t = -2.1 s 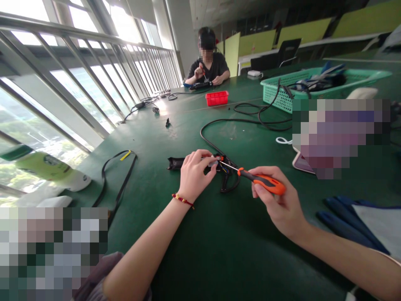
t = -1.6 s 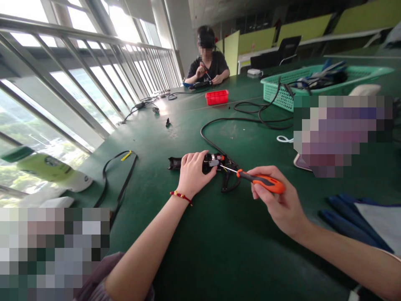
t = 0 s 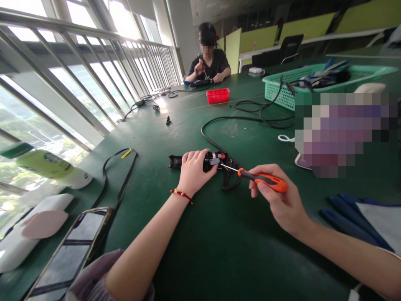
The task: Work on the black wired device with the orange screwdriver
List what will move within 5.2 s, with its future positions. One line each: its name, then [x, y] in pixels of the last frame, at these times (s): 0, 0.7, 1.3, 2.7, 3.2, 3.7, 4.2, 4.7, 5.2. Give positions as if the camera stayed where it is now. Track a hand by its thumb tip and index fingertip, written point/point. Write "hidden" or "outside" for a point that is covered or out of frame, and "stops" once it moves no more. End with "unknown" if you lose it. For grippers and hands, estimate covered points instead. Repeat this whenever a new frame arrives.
right hand: [256, 183]/[251, 175] [256, 184]/[252, 177] [265, 177]/[253, 175] [266, 184]/[266, 169] [260, 189]/[260, 174] [257, 186]/[255, 177] [260, 185]/[261, 171] [260, 184]/[259, 169] [262, 186]/[262, 167]

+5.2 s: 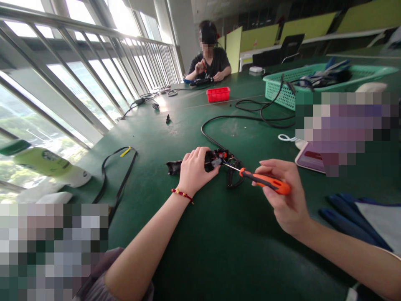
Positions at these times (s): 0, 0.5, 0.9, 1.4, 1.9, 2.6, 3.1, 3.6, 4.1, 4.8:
right hand: [261, 185]/[262, 166] [256, 184]/[258, 167] [255, 183]/[257, 167] [253, 183]/[254, 171] [255, 182]/[259, 168] [253, 185]/[254, 172] [254, 184]/[263, 164] [252, 185]/[262, 162] [251, 184]/[254, 171] [254, 181]/[260, 162]

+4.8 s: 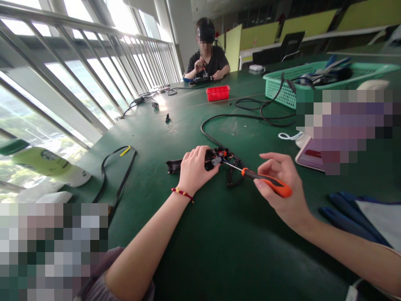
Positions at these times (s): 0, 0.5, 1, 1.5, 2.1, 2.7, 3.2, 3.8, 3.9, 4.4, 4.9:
orange and black screwdriver: [258, 177] [258, 179] [257, 180] [251, 185] [244, 197] [251, 189] [251, 179] [252, 183] [252, 182] [252, 181] [252, 177]
right hand: [255, 180]/[261, 161] [251, 182]/[254, 162] [251, 182]/[251, 178] [246, 195]/[244, 189] [241, 209]/[237, 202] [247, 197]/[244, 193] [251, 192]/[247, 171] [249, 188]/[252, 166] [247, 188]/[245, 175] [250, 186]/[250, 170] [248, 188]/[254, 166]

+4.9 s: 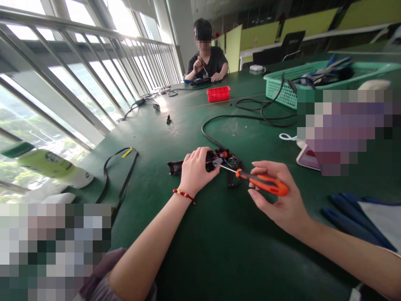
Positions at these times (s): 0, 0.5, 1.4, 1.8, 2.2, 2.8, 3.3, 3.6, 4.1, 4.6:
orange and black screwdriver: [253, 179] [253, 183] [233, 205] [233, 206] [239, 194] [250, 172] [243, 173] [243, 174] [243, 174] [249, 172]
black wired device: [206, 163] [204, 164] [158, 171] [138, 166] [118, 160] [211, 167] [209, 158] stops
left hand: [217, 165]/[211, 154] [217, 166]/[211, 151] [173, 171]/[165, 174] unknown
right hand: [250, 190]/[254, 168] [246, 189]/[247, 177] [240, 222]/[227, 216] [240, 221]/[226, 215] [240, 211]/[230, 204] [248, 187]/[243, 172] [244, 192]/[235, 177] [244, 193]/[235, 178] [244, 192]/[235, 177] [244, 187]/[240, 173]

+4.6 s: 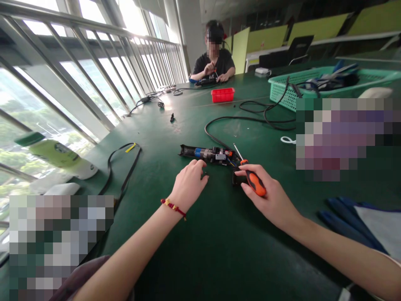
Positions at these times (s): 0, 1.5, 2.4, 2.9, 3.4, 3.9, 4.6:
orange and black screwdriver: [248, 171] [244, 177] [244, 176] [241, 178] [242, 180] [245, 179] [255, 181]
left hand: [205, 177]/[206, 171] [213, 158]/[217, 158] [221, 172]/[222, 171] [223, 177]/[224, 177] [222, 180]/[224, 179] [219, 178]/[220, 179] [221, 164]/[222, 163]
right hand: [243, 185]/[239, 171] [235, 194]/[234, 181] [236, 192]/[234, 180] [235, 195]/[232, 182] [238, 199]/[232, 182] [242, 197]/[235, 179] [251, 192]/[245, 177]

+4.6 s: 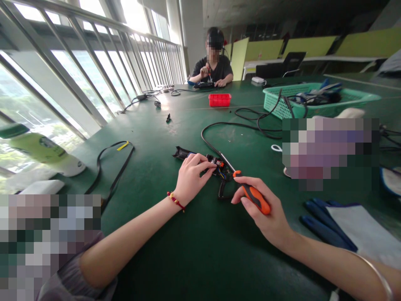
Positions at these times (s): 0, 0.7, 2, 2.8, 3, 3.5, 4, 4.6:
left hand: [214, 168]/[215, 167] [214, 169]/[214, 169] [212, 170]/[207, 155] [212, 170]/[207, 155] [212, 171]/[207, 155] [207, 170]/[207, 157] [206, 172]/[207, 160] [206, 176]/[207, 161]
right hand: [241, 197]/[236, 183] [244, 198]/[244, 180] [246, 194]/[245, 189] [248, 195]/[246, 189] [256, 192]/[245, 185] [255, 193]/[260, 181] [254, 196]/[258, 180] [256, 197]/[260, 179]

